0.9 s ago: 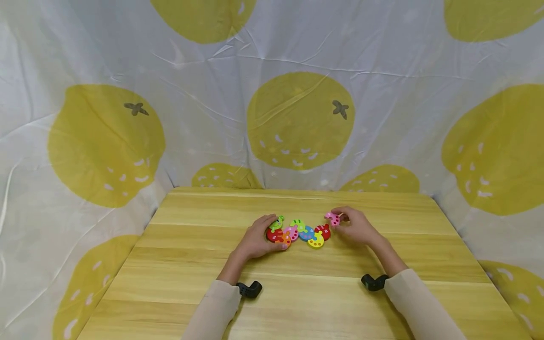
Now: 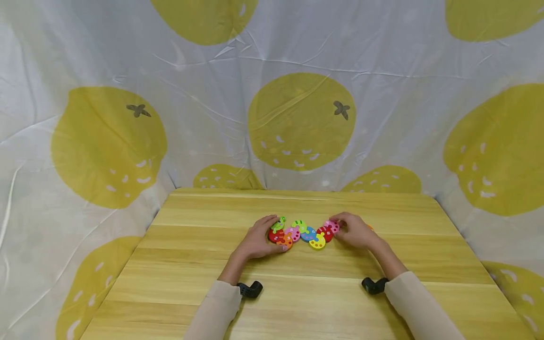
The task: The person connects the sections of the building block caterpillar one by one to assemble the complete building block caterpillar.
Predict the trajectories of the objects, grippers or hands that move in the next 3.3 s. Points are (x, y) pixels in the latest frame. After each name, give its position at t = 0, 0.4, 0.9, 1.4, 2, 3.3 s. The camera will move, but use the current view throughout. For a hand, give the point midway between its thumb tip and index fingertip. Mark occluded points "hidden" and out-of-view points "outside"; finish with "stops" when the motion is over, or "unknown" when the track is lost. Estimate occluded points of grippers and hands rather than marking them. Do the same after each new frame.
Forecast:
orange caterpillar block section: (370, 228) (370, 228) (370, 228) (367, 231) (367, 231) (346, 234)
right hand: (327, 228) (329, 229) (349, 229) (359, 231) (362, 233) (341, 236)

